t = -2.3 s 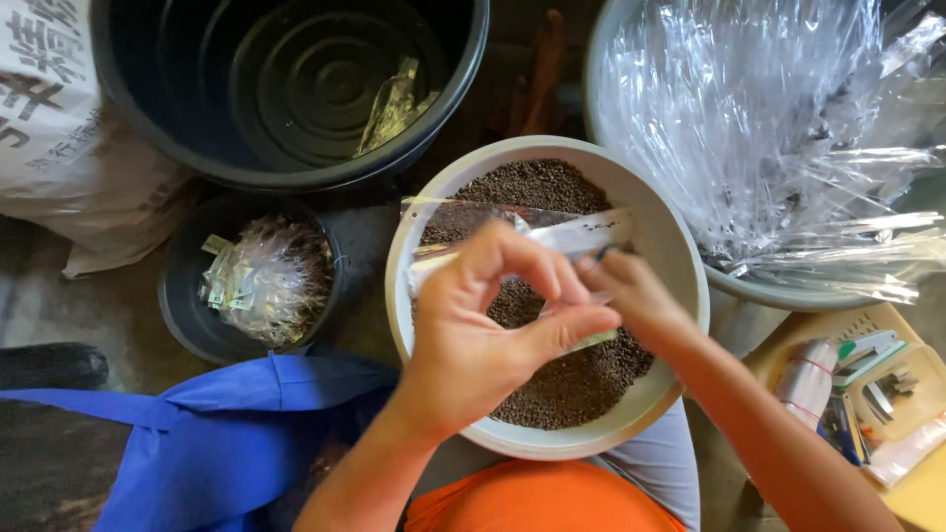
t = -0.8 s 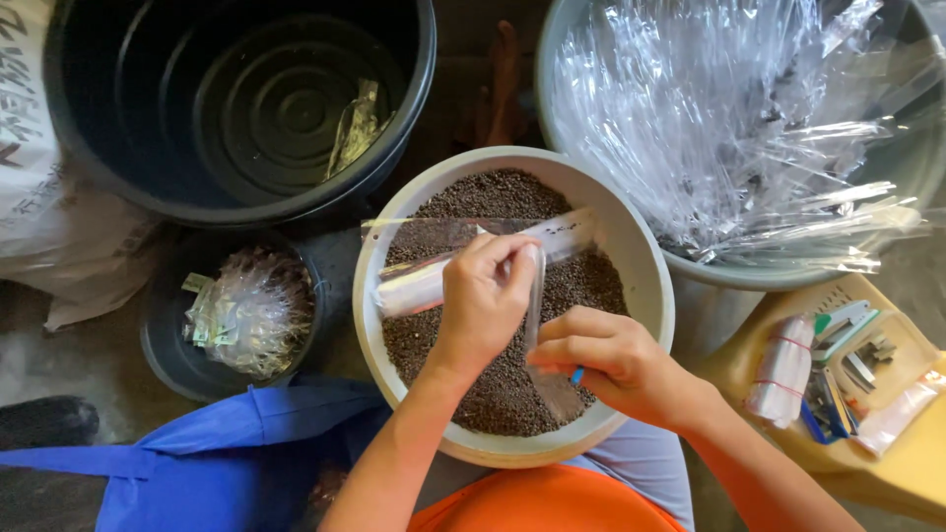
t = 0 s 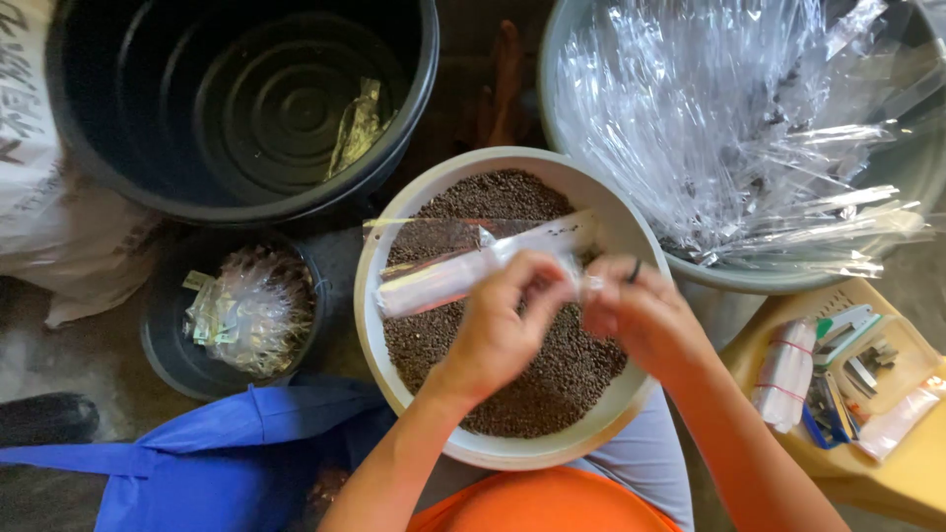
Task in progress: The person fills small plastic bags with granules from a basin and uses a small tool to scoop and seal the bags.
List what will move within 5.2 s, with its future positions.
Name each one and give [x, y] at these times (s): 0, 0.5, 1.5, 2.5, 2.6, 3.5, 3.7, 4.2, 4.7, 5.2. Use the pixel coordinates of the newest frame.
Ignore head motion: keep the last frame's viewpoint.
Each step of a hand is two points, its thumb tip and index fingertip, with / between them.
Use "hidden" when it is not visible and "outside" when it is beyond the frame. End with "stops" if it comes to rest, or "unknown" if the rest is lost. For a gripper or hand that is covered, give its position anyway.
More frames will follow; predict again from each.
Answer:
small blue measuring spoon: [633, 272] hidden hidden [564, 286] [570, 282] hidden hidden [668, 312] [625, 262] [651, 278]
narrow clear plastic bag: [578, 284] [524, 241] hidden hidden hidden hidden hidden hidden hidden hidden
narrow clear plastic bag: hidden hidden hidden [511, 376] [497, 345] [581, 283] [568, 291] [572, 270] [586, 281] [584, 280]
left hand: [576, 290]/[571, 278] [458, 154]/[459, 167] [614, 270]/[610, 274] [548, 348]/[473, 323] [557, 337]/[502, 327] [619, 290]/[587, 266] [582, 267]/[527, 245] [525, 233]/[533, 235] [588, 270]/[597, 271] [585, 297]/[589, 276]
right hand: [603, 292]/[595, 292] [584, 325]/[580, 317] [674, 200]/[690, 178] [551, 321]/[565, 314] [568, 271]/[570, 295] [578, 291]/[564, 299] [554, 316]/[581, 323] [625, 304]/[609, 321] [598, 256]/[610, 250] [608, 276]/[604, 275]

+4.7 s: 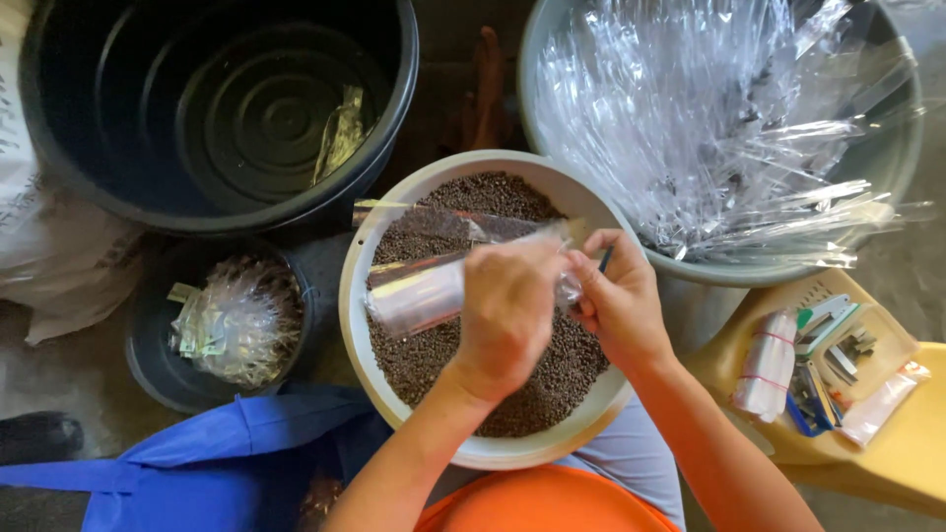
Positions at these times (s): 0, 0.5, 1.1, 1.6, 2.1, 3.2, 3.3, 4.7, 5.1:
small blue measuring spoon: [605, 260] [630, 275] [725, 225] [653, 255] [642, 257] [568, 279] [600, 277] [603, 253] [627, 274]
narrow clear plastic bag: [566, 281] [565, 280] [706, 174] hidden hidden hidden hidden hidden hidden
narrow clear plastic bag: hidden hidden hidden [567, 249] [566, 238] [505, 337] [535, 364] [559, 254] [562, 279]
left hand: [565, 270]/[574, 271] [565, 297]/[568, 276] [559, 236]/[576, 247] [563, 249]/[571, 241] [583, 256]/[585, 261] [543, 341]/[509, 336] [575, 357]/[549, 334] [556, 271]/[568, 277] [559, 287]/[553, 272]
right hand: [577, 255]/[589, 249] [588, 275]/[584, 274] [707, 210]/[710, 217] [658, 223]/[631, 247] [649, 244]/[633, 245] [566, 259]/[559, 282] [604, 241]/[594, 274] [571, 246]/[587, 248] [587, 287]/[577, 303]

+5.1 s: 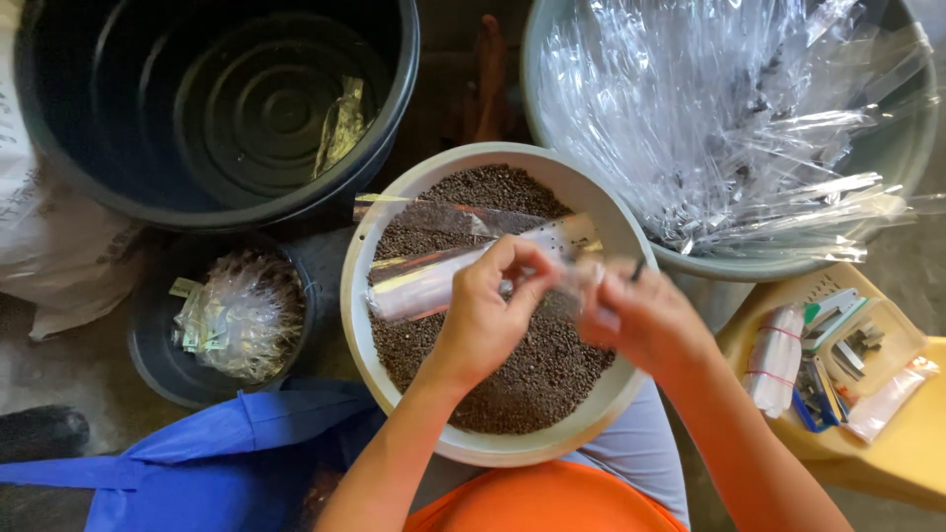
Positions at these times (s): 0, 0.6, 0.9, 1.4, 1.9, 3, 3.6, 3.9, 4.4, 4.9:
small blue measuring spoon: [636, 272] hidden hidden hidden [597, 272] hidden hidden [597, 287] [677, 249] [736, 222]
narrow clear plastic bag: [569, 276] [617, 202] [706, 176] hidden hidden hidden hidden hidden hidden hidden
narrow clear plastic bag: hidden hidden hidden [547, 298] [520, 349] [586, 268] [578, 232] [557, 276] [554, 286] [709, 172]
left hand: [567, 285]/[560, 270] [561, 163]/[550, 158] [580, 265]/[587, 274] [584, 306]/[575, 295] [562, 363]/[535, 355] [569, 282]/[563, 283] [566, 289]/[582, 282] [549, 264]/[559, 244] [563, 269]/[564, 277] [588, 257]/[602, 258]
right hand: [595, 285]/[584, 301] [679, 234]/[668, 234] [716, 212]/[720, 202] [546, 293]/[531, 288] [599, 243]/[586, 267] [604, 276]/[605, 272] [602, 255]/[588, 262] [562, 295]/[563, 290] [575, 283]/[568, 277] [717, 215]/[725, 220]

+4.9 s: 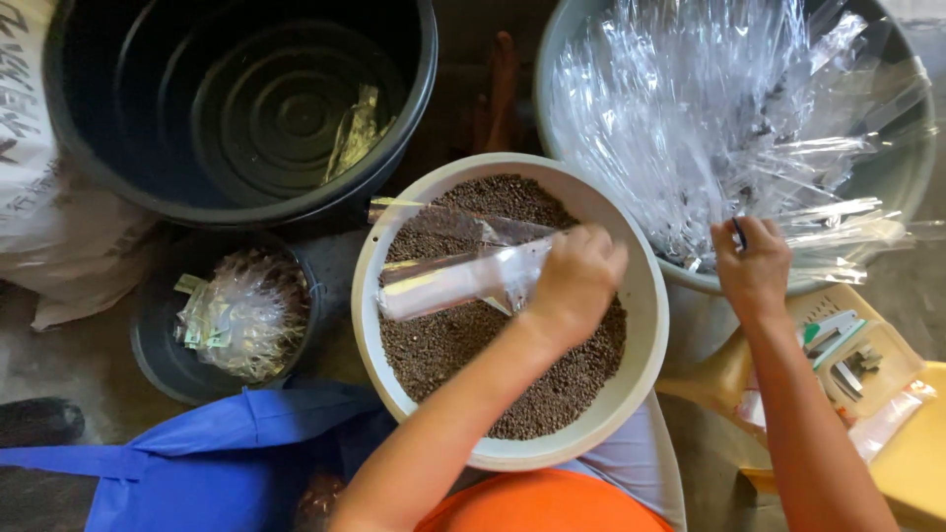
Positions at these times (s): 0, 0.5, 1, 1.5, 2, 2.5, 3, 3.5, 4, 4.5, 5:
small blue measuring spoon: [738, 233] [609, 277] [639, 261] [679, 241] [652, 254] [630, 265] [612, 273] [633, 274] [653, 267] [671, 261] [591, 266]
narrow clear plastic bag: hidden [568, 269] [484, 357] [531, 372] [605, 278] [555, 334] [570, 273] [577, 281] [615, 204] hidden hidden
narrow clear plastic bag: hidden hidden hidden hidden hidden hidden hidden hidden hidden [586, 253] [541, 268]
left hand: [593, 262]/[607, 263] [594, 255]/[601, 240] [545, 329]/[479, 301] [590, 310]/[566, 277] [614, 299]/[603, 285] [540, 276]/[549, 258] [567, 261]/[569, 247] [601, 314]/[595, 288] [540, 139]/[529, 112] [603, 257]/[602, 251] [577, 265]/[581, 228]
right hand: [719, 226]/[727, 232] [588, 281]/[571, 257] [537, 318]/[507, 290] [691, 240]/[668, 236] [608, 267]/[601, 271] [558, 357]/[559, 362] [578, 283]/[579, 280] [594, 280]/[596, 256] [672, 237]/[668, 239] [690, 228]/[654, 239] [574, 273]/[565, 271]

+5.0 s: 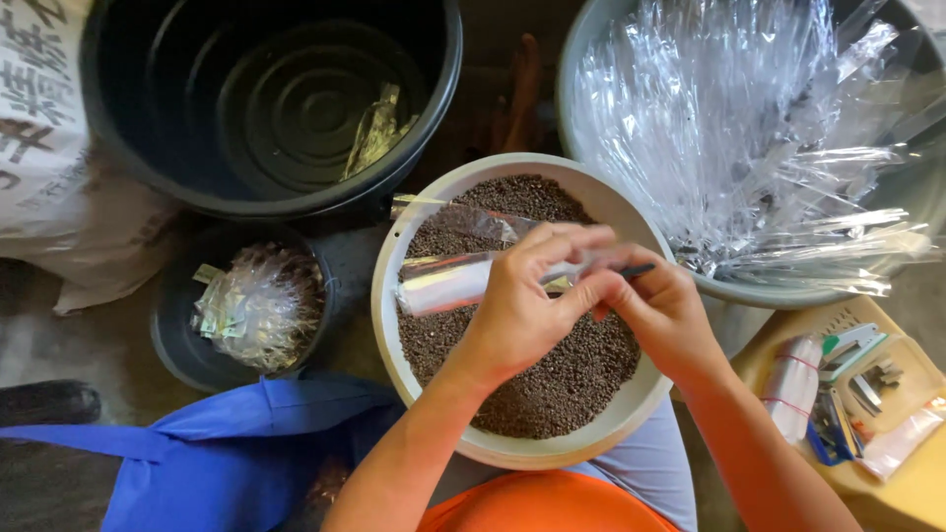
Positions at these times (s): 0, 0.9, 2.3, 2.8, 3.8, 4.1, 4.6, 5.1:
small blue measuring spoon: [618, 273] [651, 280] [632, 261] [652, 285] [666, 292] [617, 270] [600, 285] hidden
narrow clear plastic bag: [569, 273] [568, 352] [594, 251] [593, 285] hidden hidden hidden hidden
narrow clear plastic bag: hidden hidden hidden hidden [637, 257] [584, 264] [545, 273] [526, 307]
left hand: [608, 272]/[613, 235] [610, 360]/[579, 348] [601, 276]/[603, 286] [602, 301]/[596, 285] [625, 260]/[627, 257] [604, 250]/[612, 244] [603, 262]/[601, 252] [624, 327]/[576, 293]
right hand: [600, 279]/[591, 278] [652, 251]/[636, 277] [602, 253]/[619, 250] [615, 289]/[608, 297] [689, 255]/[664, 259] [587, 273]/[579, 275] [572, 296]/[564, 291] [582, 286]/[585, 295]

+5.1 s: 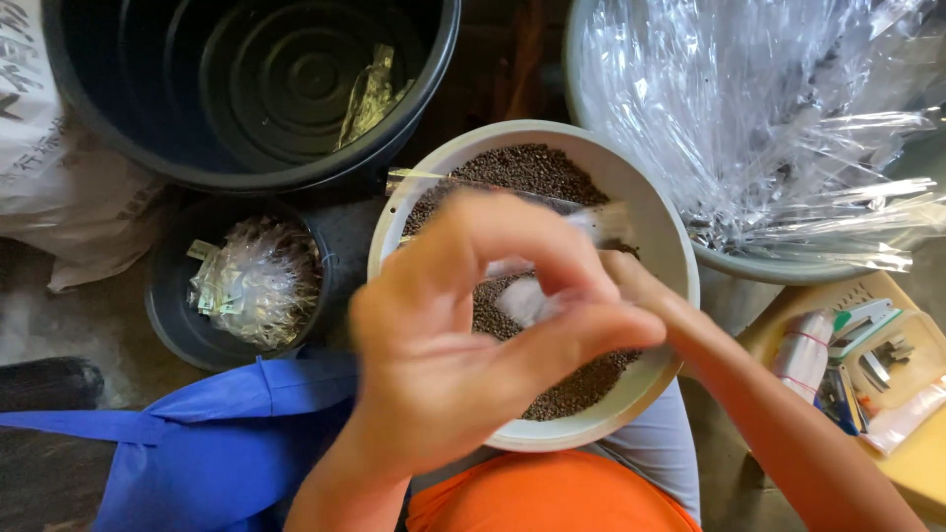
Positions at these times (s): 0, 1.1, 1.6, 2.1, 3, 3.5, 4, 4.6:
small blue measuring spoon: hidden [793, 202] [720, 229] [665, 250] [781, 225] [776, 227] [771, 229] hidden
bundle of empty clear plastic bags: [588, 229] [588, 229] [588, 229] [588, 229] [513, 255] [518, 250] [505, 256] [505, 256]
narrow clear plastic bag: [529, 303] [688, 233] [609, 247] [619, 267] [753, 170] hidden hidden hidden
narrow clear plastic bag: hidden hidden hidden hidden hidden hidden [620, 252] [572, 285]
left hand: [644, 327]/[589, 288] [620, 282]/[621, 305] [585, 273]/[600, 247] [614, 296]/[610, 264] [559, 264]/[566, 201] [587, 223]/[586, 217] [628, 250]/[631, 246] [650, 318]/[616, 293]
right hand: [585, 262]/[588, 271] [745, 186]/[741, 203] [654, 289]/[670, 260] [622, 259]/[624, 246] [758, 211]/[762, 213] [679, 205]/[684, 189] [778, 198]/[737, 201] [577, 288]/[577, 278]

